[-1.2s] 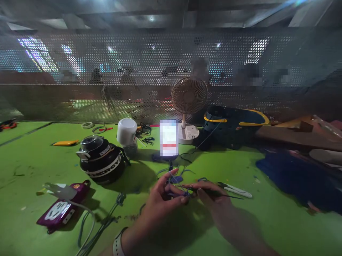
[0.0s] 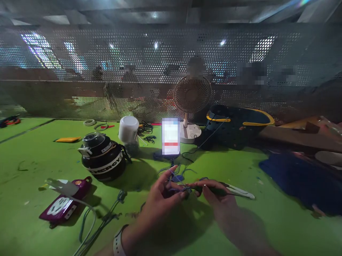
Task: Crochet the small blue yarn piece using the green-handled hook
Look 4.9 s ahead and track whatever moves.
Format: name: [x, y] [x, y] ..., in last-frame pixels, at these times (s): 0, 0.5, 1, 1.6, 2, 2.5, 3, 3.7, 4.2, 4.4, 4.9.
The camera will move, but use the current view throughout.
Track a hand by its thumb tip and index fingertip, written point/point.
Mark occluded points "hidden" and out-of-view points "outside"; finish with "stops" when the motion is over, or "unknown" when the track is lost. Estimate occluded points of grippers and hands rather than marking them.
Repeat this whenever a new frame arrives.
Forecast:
green-handled crochet hook: [214, 190] [205, 198] [211, 187] [214, 186] [216, 186] [217, 186] [216, 187] [216, 189] [213, 191] [211, 192] [208, 195]
small blue yarn crochet piece: [186, 191] [188, 195] [189, 196] [189, 201] [188, 201] [187, 200] [186, 199] [182, 191] [181, 191] [183, 192] [185, 196]
left hand: [186, 193]/[176, 166] [189, 198]/[183, 172] [188, 199]/[184, 173] [186, 202]/[187, 174] [184, 201]/[186, 174] [184, 201]/[187, 175] [181, 201]/[188, 176] [179, 189]/[184, 169] [180, 190]/[176, 165] [184, 192]/[178, 167] [183, 196]/[185, 173]
right hand: [200, 186]/[195, 185] [196, 203]/[189, 197] [205, 182]/[200, 180] [205, 182]/[203, 179] [205, 181]/[203, 180] [205, 181]/[204, 180] [203, 182]/[200, 180] [202, 186]/[198, 182] [200, 203]/[186, 203] [200, 201]/[183, 199] [199, 201]/[187, 203]

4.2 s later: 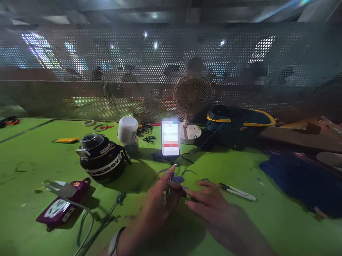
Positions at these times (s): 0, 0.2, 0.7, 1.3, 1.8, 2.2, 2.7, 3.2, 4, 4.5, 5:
green-handled crochet hook: [213, 194] [212, 195] [209, 197] [214, 191] [215, 203] [213, 204] [211, 205] [221, 203] [219, 191] [209, 190] [211, 188]
left hand: [180, 192]/[176, 166] [184, 194]/[178, 169] [183, 199]/[185, 174] [184, 201]/[186, 178] [189, 204]/[187, 179] [187, 195]/[181, 173] [184, 193]/[180, 171] [183, 191]/[179, 171] [184, 194]/[181, 174] [188, 197]/[183, 175] [185, 193]/[181, 174]
right hand: [201, 206]/[186, 205] [200, 203]/[183, 202] [200, 203]/[188, 205] [202, 188]/[197, 189] [200, 199]/[193, 195] [195, 203]/[184, 200] [201, 207]/[194, 197] [203, 198]/[196, 198] [210, 187]/[207, 186] [203, 186]/[196, 186] [201, 184]/[198, 183]

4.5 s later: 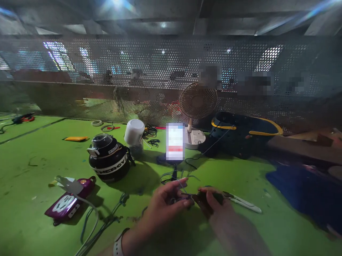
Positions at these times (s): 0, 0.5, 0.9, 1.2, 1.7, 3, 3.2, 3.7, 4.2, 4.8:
green-handled crochet hook: [213, 197] [215, 195] [215, 194] [215, 194] [217, 196] [214, 207] [216, 210] [220, 206] [212, 206] [221, 214]
small blue yarn crochet piece: [188, 200] [188, 199] [185, 198] [184, 198] [184, 197] [192, 204] [192, 204] [193, 204] stops
left hand: [192, 203]/[187, 180] [189, 198]/[185, 178] [185, 194]/[184, 177] [183, 192]/[184, 176] [185, 194]/[183, 175] [197, 211]/[194, 187] [196, 208]/[192, 186] [185, 195]/[181, 173] [193, 205]/[170, 168] [192, 206]/[182, 172]
right hand: [206, 193]/[200, 192] [205, 190]/[202, 189] [207, 189]/[205, 190] [207, 189]/[205, 189] [208, 191]/[206, 191] [199, 210]/[195, 202] [206, 204]/[197, 196] [206, 201]/[200, 198] [199, 213]/[192, 201] [200, 209]/[191, 201]

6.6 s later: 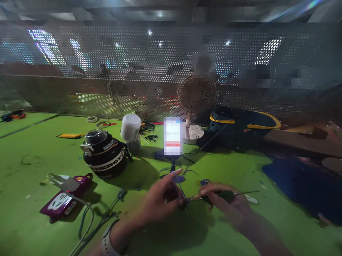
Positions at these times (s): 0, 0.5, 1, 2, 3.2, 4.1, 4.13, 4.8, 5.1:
green-handled crochet hook: [220, 196] [210, 217] [211, 209] [222, 198] [212, 210] [211, 213] [210, 213] [213, 206] [208, 211]
small blue yarn crochet piece: [184, 203] [185, 198] [187, 192] [185, 193] [188, 195] [187, 199] [187, 199] [187, 197] [188, 200]
left hand: [186, 203]/[183, 171] [186, 197]/[178, 165] [187, 192]/[171, 161] [183, 191]/[179, 167] [185, 192]/[173, 162] [189, 200]/[171, 162] [190, 200]/[169, 161] [189, 195]/[159, 160] [189, 196]/[158, 163]
right hand: [206, 191]/[202, 195] [190, 206]/[186, 209] [198, 207]/[191, 199] [214, 195]/[208, 194] [203, 211]/[191, 196] [192, 206]/[183, 200] [191, 206]/[182, 200] [194, 198]/[187, 195] [199, 210]/[188, 195]

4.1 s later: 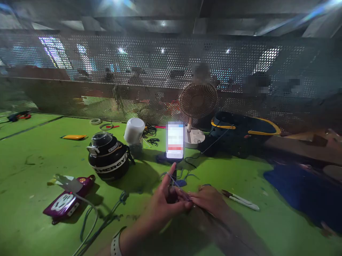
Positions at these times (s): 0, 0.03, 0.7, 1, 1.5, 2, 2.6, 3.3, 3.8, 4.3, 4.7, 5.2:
green-handled crochet hook: [214, 218] [213, 217] [216, 210] [210, 214] [221, 210] [218, 198] [219, 212] hidden hidden hidden [212, 223] [219, 210]
small blue yarn crochet piece: [190, 203] [189, 203] [189, 201] [190, 203] [195, 209] [191, 214] [185, 216] [185, 205] [186, 209] [184, 215] [182, 210] [188, 199]
left hand: [192, 204]/[173, 165] [192, 204]/[172, 165] [191, 199]/[162, 163] [191, 200]/[161, 166] [190, 212]/[175, 166] [189, 217]/[179, 170] [186, 217]/[180, 175] [190, 207]/[175, 168] [190, 208]/[173, 166] [182, 218]/[178, 173] [178, 213]/[179, 172] [191, 206]/[182, 169]
right hand: [194, 210]/[186, 203] [193, 210]/[185, 204] [197, 202]/[190, 198] [202, 214]/[191, 199] [205, 206]/[200, 202] [207, 194]/[205, 201] [200, 208]/[192, 212] [199, 214]/[185, 210] [200, 215]/[185, 211] [197, 226]/[187, 225] [199, 227]/[189, 220] [202, 203]/[193, 196]

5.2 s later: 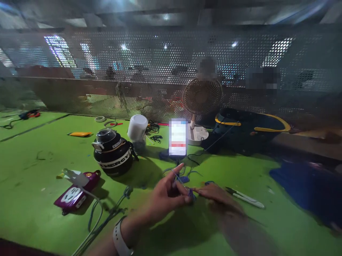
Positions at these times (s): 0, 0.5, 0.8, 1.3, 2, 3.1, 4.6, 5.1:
green-handled crochet hook: [222, 206] [223, 205] [223, 212] [211, 211] [219, 210] [223, 192] stops
left hand: [193, 201]/[184, 166] [195, 198]/[185, 169] [194, 194]/[181, 167] [193, 201]/[183, 168] [191, 195]/[186, 166] stops
right hand: [204, 199]/[195, 192] [203, 201]/[193, 195] [206, 203]/[195, 198] [198, 202]/[190, 200] [210, 210]/[202, 202] [213, 188]/[208, 188] stops

